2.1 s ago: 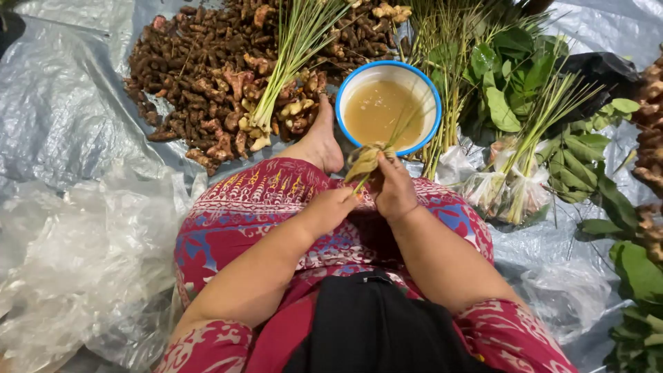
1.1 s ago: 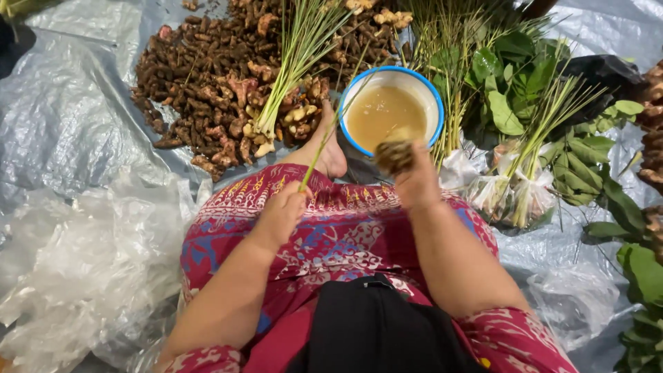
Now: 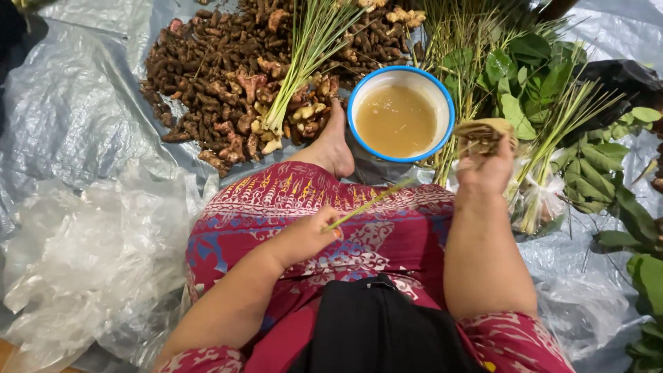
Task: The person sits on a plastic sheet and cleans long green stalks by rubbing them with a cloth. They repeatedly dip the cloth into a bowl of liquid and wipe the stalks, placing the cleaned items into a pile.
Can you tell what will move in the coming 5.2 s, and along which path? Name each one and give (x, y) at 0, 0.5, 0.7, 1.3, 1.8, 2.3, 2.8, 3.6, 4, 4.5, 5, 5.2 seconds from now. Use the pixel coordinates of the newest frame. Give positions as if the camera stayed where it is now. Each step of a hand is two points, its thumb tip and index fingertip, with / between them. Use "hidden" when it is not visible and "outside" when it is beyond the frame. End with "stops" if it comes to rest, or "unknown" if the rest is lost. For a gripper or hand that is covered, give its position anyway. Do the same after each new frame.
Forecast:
tan wiping cloth: (483, 134) (365, 164) (370, 167) (456, 137) (373, 161) (366, 175) (369, 173) (366, 165) (367, 164) (365, 163) (367, 163) (383, 155)
thin lemongrass stalk: (375, 201) (362, 159) (392, 143) (397, 185) (283, 123) (292, 102) (298, 45) hidden hidden hidden hidden hidden
left hand: (338, 231)/(339, 224) (355, 202)/(360, 199) (356, 209)/(363, 208) (324, 228)/(334, 226) (315, 161)/(320, 157) (354, 158)/(358, 160) (326, 112)/(324, 111) (282, 102)/(279, 96) (269, 95)/(270, 93) (275, 107)/(277, 102) (275, 104)/(273, 94) (282, 102)/(283, 91)
right hand: (511, 141)/(497, 136) (388, 156)/(378, 157) (376, 167)/(375, 157) (472, 138)/(462, 135) (382, 153)/(383, 154) (366, 166)/(362, 171) (368, 160)/(362, 163) (370, 155)/(366, 158) (371, 154)/(368, 158) (368, 151)/(364, 154) (371, 154)/(367, 157) (386, 141)/(384, 143)

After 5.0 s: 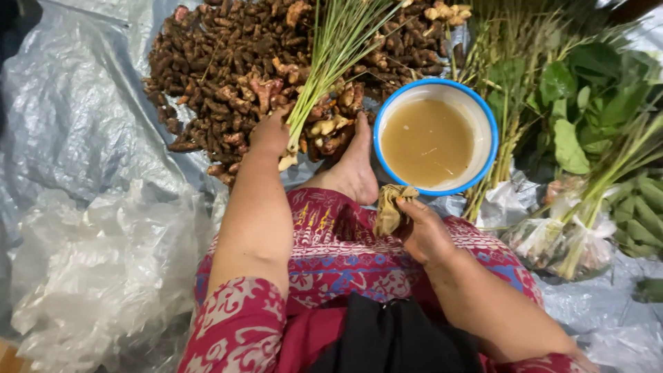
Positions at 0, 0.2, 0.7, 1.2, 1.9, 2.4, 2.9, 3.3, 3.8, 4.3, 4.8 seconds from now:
tan wiping cloth: (391, 207) (410, 199) (541, 170) (512, 178) (511, 196) (515, 189) (526, 189) (567, 188) (442, 246) (409, 247) (399, 255)
long leafy lemongrass stalk: hidden hidden hidden hidden hidden hidden hidden (575, 151) (530, 174) (459, 146) (391, 167)
thin yellowish lemongrass stalk: hidden hidden hidden hidden hidden hidden hidden (577, 157) (531, 181) (453, 166) (422, 232)
left hand: (289, 126)/(287, 113) (297, 124)/(299, 111) (391, 189)/(400, 179) (388, 183)/(392, 183) (395, 191)/(400, 190) (394, 193)/(398, 192) (394, 193)/(397, 192) (391, 193)/(394, 193) (419, 230)/(427, 230) (397, 236)/(399, 219) (375, 216)/(380, 219)
right hand: (397, 198)/(392, 199) (415, 185)/(412, 185) (556, 165)/(547, 166) (519, 172)/(523, 173) (532, 187)/(535, 191) (522, 175)/(548, 167) (532, 174)/(538, 182) (582, 166)/(568, 170) (452, 223)/(449, 222) (411, 220)/(410, 229) (402, 242)/(405, 247)

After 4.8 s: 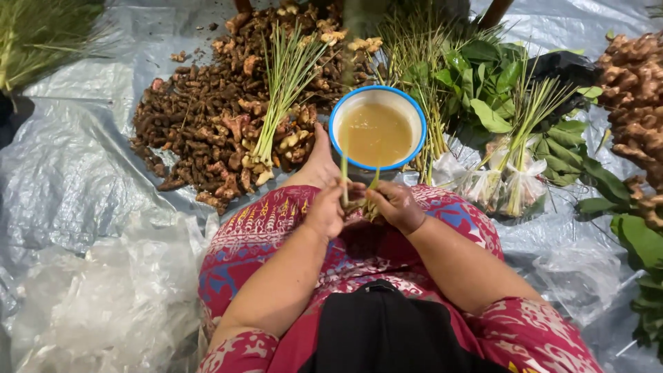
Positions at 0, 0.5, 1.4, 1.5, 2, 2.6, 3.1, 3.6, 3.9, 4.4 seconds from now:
tan wiping cloth: (368, 205) (446, 144) (393, 164) (419, 153) (482, 149) (385, 162) (385, 160) (401, 157) (364, 180) (347, 204)
long leafy lemongrass stalk: (345, 140) (314, 112) (411, 150) (416, 162) (372, 161) (403, 141) (401, 143) (415, 146) (381, 115) (300, 132)
thin yellowish lemongrass stalk: (377, 174) (457, 108) (460, 135) stops
left hand: (343, 184)/(348, 185) (316, 180)/(319, 180) (361, 211)/(362, 213) (361, 216)/(363, 216) (348, 205)/(350, 201) (357, 209)/(357, 208) (356, 209)/(356, 209) (358, 205)/(358, 212) (350, 201)/(346, 209) (324, 168)/(332, 173)
right hand: (367, 192)/(371, 198) (436, 135)/(440, 134) (402, 148)/(397, 149) (430, 143)/(425, 144) (499, 157)/(487, 149) (384, 152)/(385, 157) (384, 154)/(386, 152) (397, 147)/(401, 151) (358, 182)/(360, 178) (342, 210)/(339, 202)

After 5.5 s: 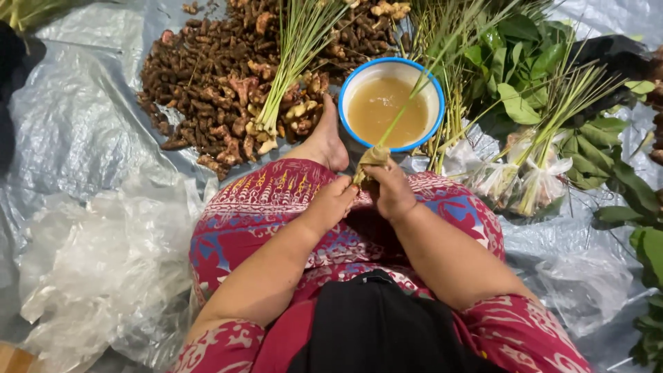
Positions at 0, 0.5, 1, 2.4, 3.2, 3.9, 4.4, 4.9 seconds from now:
tan wiping cloth: (372, 164) (421, 136) (367, 168) (351, 193) (368, 155) (422, 141) (452, 130) (371, 158)
long leafy lemongrass stalk: (412, 98) (434, 120) (417, 97) (283, 99) (367, 136) (387, 166) (386, 174) (338, 150)
left hand: (355, 186)/(358, 193) (360, 195)/(359, 195) (352, 188)/(350, 188) (313, 138)/(322, 143) (341, 181)/(346, 176) (325, 223)/(329, 225) (309, 236)/(313, 230) (313, 211)/(325, 213)
right hand: (362, 167)/(365, 160) (422, 129)/(426, 127) (360, 168)/(361, 162) (350, 195)/(345, 193) (365, 151)/(356, 148) (422, 129)/(415, 129) (459, 120)/(453, 120) (400, 137)/(369, 136)

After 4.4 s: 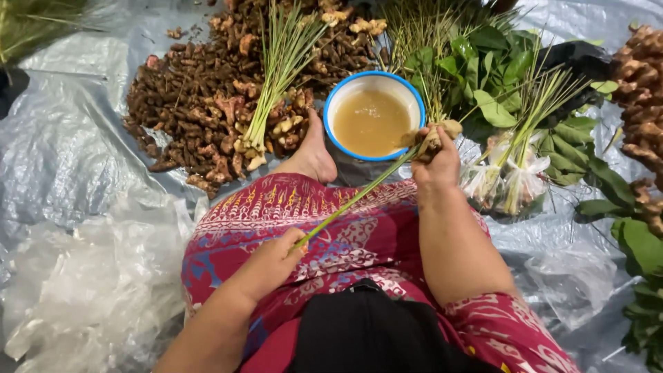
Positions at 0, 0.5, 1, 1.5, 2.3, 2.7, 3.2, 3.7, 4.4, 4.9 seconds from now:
tan wiping cloth: (435, 138) (359, 169) (361, 175) (414, 148) (384, 151) (380, 162) (471, 130) (400, 149) (390, 158) (384, 147)
long leafy lemongrass stalk: (375, 184) (327, 163) (358, 167) (373, 185) (332, 161) (372, 172) (364, 208) (355, 162) (344, 201) (304, 137)
left hand: (303, 250)/(307, 243) (306, 225)/(318, 226) (318, 230)/(321, 234) (312, 254)/(303, 264) (297, 236)/(308, 231) (330, 234)/(337, 237) (290, 263)/(293, 274) (309, 224)/(317, 221) (260, 257)/(272, 259) (279, 213)/(293, 208)
right hand: (440, 128)/(435, 129) (385, 148)/(355, 148) (359, 167)/(359, 164) (421, 140)/(413, 136) (411, 135)/(386, 129) (377, 164)/(373, 162) (468, 122)/(478, 118) (398, 153)/(389, 135) (379, 157)/(390, 160) (398, 129)/(389, 126)

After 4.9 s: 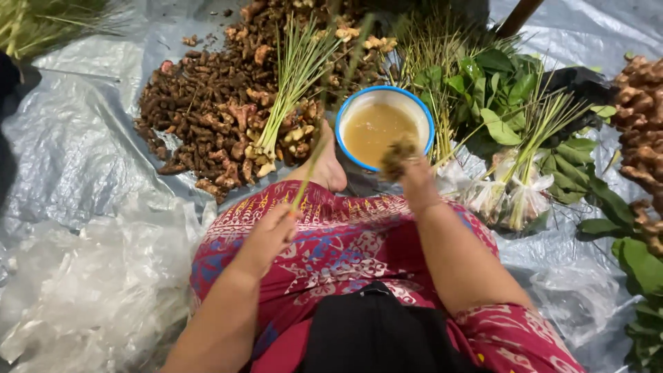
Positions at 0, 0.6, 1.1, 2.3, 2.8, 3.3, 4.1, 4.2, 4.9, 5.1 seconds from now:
tan wiping cloth: (398, 159) (412, 151) (419, 150) (363, 184) (354, 189) (356, 195) (386, 171) (397, 165) (440, 149) (456, 144)
long leafy lemongrass stalk: (321, 145) (420, 141) (426, 139) (261, 106) (293, 101) (316, 108) (430, 128) (426, 142) (383, 192) (368, 201)
left hand: (293, 218)/(307, 213) (348, 214)/(355, 218) (359, 215)/(360, 215) (281, 121)/(287, 126) (330, 143)/(331, 146) (339, 152)/(341, 152) (365, 206)/(362, 212) (359, 211)/(355, 218) (289, 253)/(290, 260) (268, 260)/(273, 268)
right hand: (413, 141)/(403, 138) (415, 140)/(408, 141) (394, 145)/(389, 148) (358, 183)/(355, 168) (352, 188)/(344, 169) (352, 192)/(342, 183) (397, 163)/(399, 157) (408, 156)/(410, 152) (461, 131)/(459, 143) (480, 135)/(473, 137)

